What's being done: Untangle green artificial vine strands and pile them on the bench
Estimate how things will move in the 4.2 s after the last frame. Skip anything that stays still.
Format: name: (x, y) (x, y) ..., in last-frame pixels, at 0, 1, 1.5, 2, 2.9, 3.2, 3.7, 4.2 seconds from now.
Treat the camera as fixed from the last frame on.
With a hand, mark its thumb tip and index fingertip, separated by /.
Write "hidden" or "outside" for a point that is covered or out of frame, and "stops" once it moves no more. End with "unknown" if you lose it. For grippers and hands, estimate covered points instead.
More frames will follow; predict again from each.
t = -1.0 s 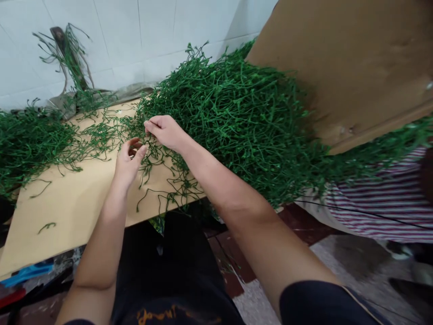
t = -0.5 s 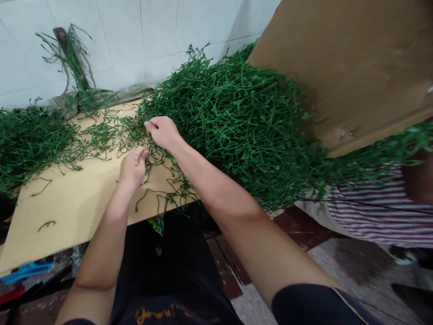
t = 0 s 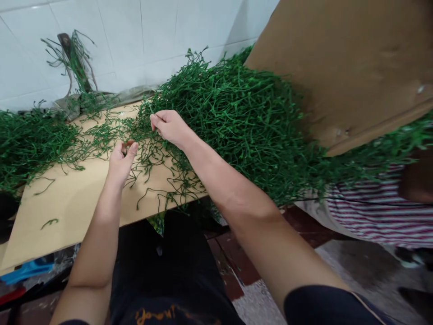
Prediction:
green artificial vine sprig: (147, 132) (151, 138) (149, 143) (185, 131) (54, 196) (53, 252) hidden hidden
small tangled bunch of green vine strands: hidden hidden hidden hidden hidden hidden (109, 136) (111, 121)
left hand: (139, 144)/(136, 146) (157, 143)/(152, 146) (120, 129)/(122, 142) (141, 147)/(142, 139) (55, 193)/(60, 195) (55, 245)/(60, 244) (61, 276)/(65, 279) unknown
right hand: (147, 116)/(153, 131) (149, 123)/(155, 136) (148, 126)/(153, 143) (190, 80)/(183, 107) (148, 208)/(141, 188) (160, 174)/(160, 166) (119, 141)/(121, 133) (117, 114)/(121, 117)

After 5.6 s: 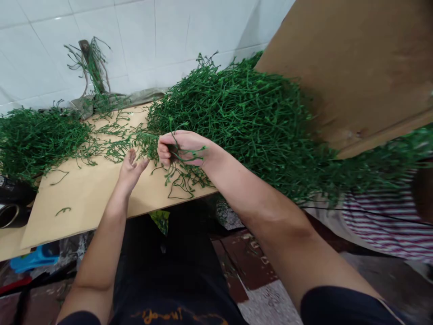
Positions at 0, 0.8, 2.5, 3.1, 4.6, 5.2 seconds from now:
small tangled bunch of green vine strands: (166, 146) (155, 144) (149, 139) (141, 138) (156, 131) (148, 137)
left hand: (148, 158)/(136, 149) (153, 159)/(151, 175) (155, 176)/(157, 182) (149, 147)/(152, 156) (148, 158)/(146, 165) (149, 128)/(149, 137)
right hand: (157, 139)/(167, 150) (161, 132)/(174, 140) (151, 122)/(155, 133) (142, 127)/(153, 140) (167, 113)/(172, 126) (148, 134)/(159, 145)

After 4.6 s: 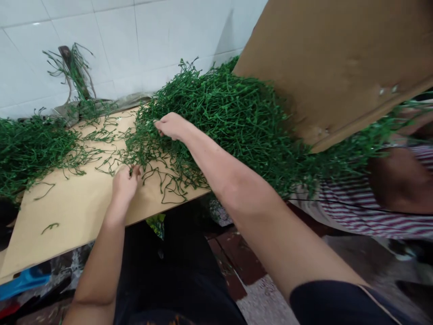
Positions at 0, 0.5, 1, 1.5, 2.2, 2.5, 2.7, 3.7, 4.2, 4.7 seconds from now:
small tangled bunch of green vine strands: (145, 138) (138, 145) (135, 152) (172, 122) (151, 133) (145, 142) (158, 130) (153, 134) (148, 148) (146, 137)
left hand: (139, 166)/(137, 172) (138, 135)/(138, 144) (104, 140)/(105, 142) (96, 144)/(98, 148) (132, 145)/(132, 152) (135, 144)/(138, 158) (126, 147)/(128, 161) (142, 150)/(143, 148) (143, 150)/(142, 157) (149, 153)/(148, 166)
right hand: (154, 119)/(160, 132) (137, 142)/(149, 153) (135, 144)/(151, 165) (176, 120)/(187, 146) (152, 138)/(155, 131) (150, 134)/(154, 139) (165, 122)/(168, 131) (156, 131)/(169, 135) (150, 150)/(158, 151) (154, 125)/(157, 132)

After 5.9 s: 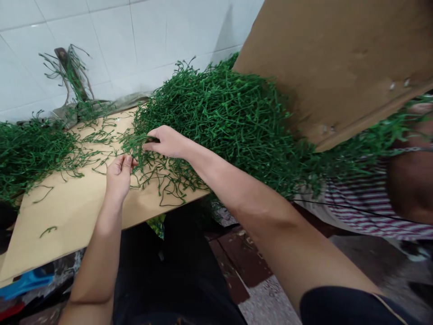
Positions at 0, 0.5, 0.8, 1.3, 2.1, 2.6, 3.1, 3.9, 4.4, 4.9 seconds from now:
small tangled bunch of green vine strands: (139, 147) (135, 143) (135, 142) (139, 137) (133, 147) (135, 145) (132, 150) (136, 149) (149, 136) (140, 142)
left hand: (132, 155)/(135, 165) (127, 159)/(129, 171) (123, 163)/(125, 175) (133, 167)/(136, 176) (120, 165)/(123, 172) (123, 164)/(128, 172) (138, 158)/(138, 162) (149, 157)/(147, 175) (151, 173)/(145, 163) (156, 152)/(157, 152)
right hand: (140, 148)/(149, 152) (141, 132)/(137, 134) (142, 130)/(139, 131) (147, 123)/(147, 126) (135, 134)/(141, 143) (138, 126)/(147, 140) (137, 149)/(146, 157) (153, 137)/(150, 141) (153, 125)/(155, 130) (145, 124)/(146, 137)

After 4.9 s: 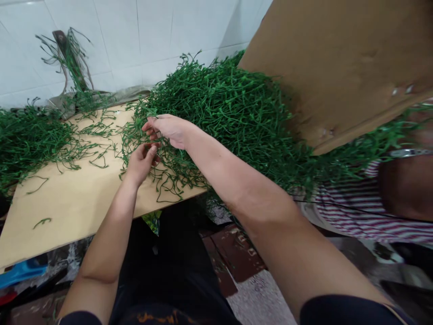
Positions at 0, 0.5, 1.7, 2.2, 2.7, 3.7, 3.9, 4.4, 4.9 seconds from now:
small tangled bunch of green vine strands: (140, 135) (140, 137) (154, 122) (135, 130) (137, 132) (139, 130) (152, 121) (140, 129) (143, 130)
left hand: (156, 147)/(156, 147) (146, 148)/(149, 154) (146, 177)/(144, 191) (148, 153)/(144, 142) (155, 159)/(153, 178) (171, 164)/(166, 183) (176, 179)/(172, 197) (146, 132)/(150, 142) (125, 136)/(131, 138)
right hand: (146, 117)/(146, 130) (149, 127)/(152, 140) (162, 99)/(164, 111) (136, 113)/(145, 123) (154, 110)/(155, 118) (155, 103)/(154, 111) (172, 92)/(171, 105) (147, 116)/(153, 127) (156, 123)/(154, 131)

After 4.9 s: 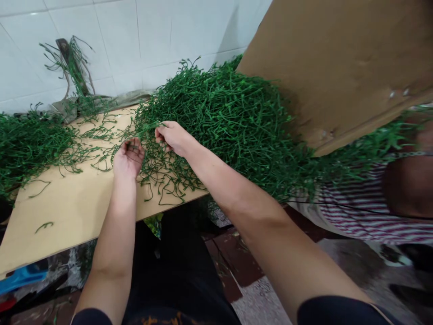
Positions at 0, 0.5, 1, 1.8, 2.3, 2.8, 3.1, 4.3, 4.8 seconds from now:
small tangled bunch of green vine strands: (145, 134) (156, 128) (153, 123) (151, 138) (149, 143) (158, 140) (152, 137) (154, 149) (155, 151)
left hand: (127, 139)/(133, 141) (160, 151)/(159, 164) (153, 162)/(137, 147) (146, 134)/(146, 133) (138, 133)/(142, 134) (136, 141)/(134, 130) (149, 133)/(147, 140) (139, 125)/(142, 135) (126, 129)/(125, 143)
right hand: (158, 127)/(156, 134) (162, 118)/(160, 125) (163, 110)/(163, 115) (160, 131)/(159, 139) (161, 143)/(159, 140) (170, 130)/(176, 134) (165, 131)/(177, 138) (169, 141)/(184, 150) (173, 141)/(191, 153)

